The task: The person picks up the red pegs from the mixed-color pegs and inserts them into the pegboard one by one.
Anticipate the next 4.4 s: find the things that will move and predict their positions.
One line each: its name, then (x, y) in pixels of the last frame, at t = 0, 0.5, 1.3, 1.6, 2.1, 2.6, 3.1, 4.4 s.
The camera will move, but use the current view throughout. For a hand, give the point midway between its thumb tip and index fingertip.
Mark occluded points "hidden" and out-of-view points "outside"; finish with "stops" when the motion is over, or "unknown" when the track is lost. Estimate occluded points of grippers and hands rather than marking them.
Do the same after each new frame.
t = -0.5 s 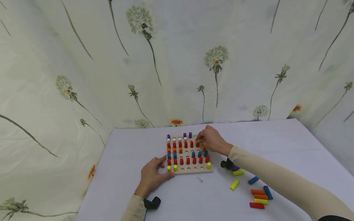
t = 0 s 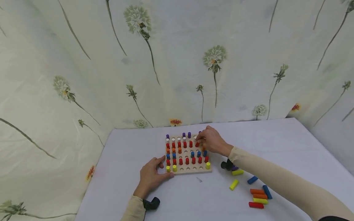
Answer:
red cylindrical peg: (256, 205) (256, 205) (256, 205) (256, 205) (256, 205) (256, 205) (256, 204) (256, 186)
right hand: (203, 140) (201, 142) (202, 140) (213, 143) (261, 160) (268, 188) (264, 199) (264, 185)

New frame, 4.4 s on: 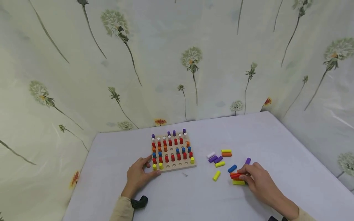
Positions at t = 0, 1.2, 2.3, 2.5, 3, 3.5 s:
red cylindrical peg: (236, 176) (203, 138) (187, 140) stops
right hand: (243, 173) (210, 134) (193, 136) (192, 138) stops

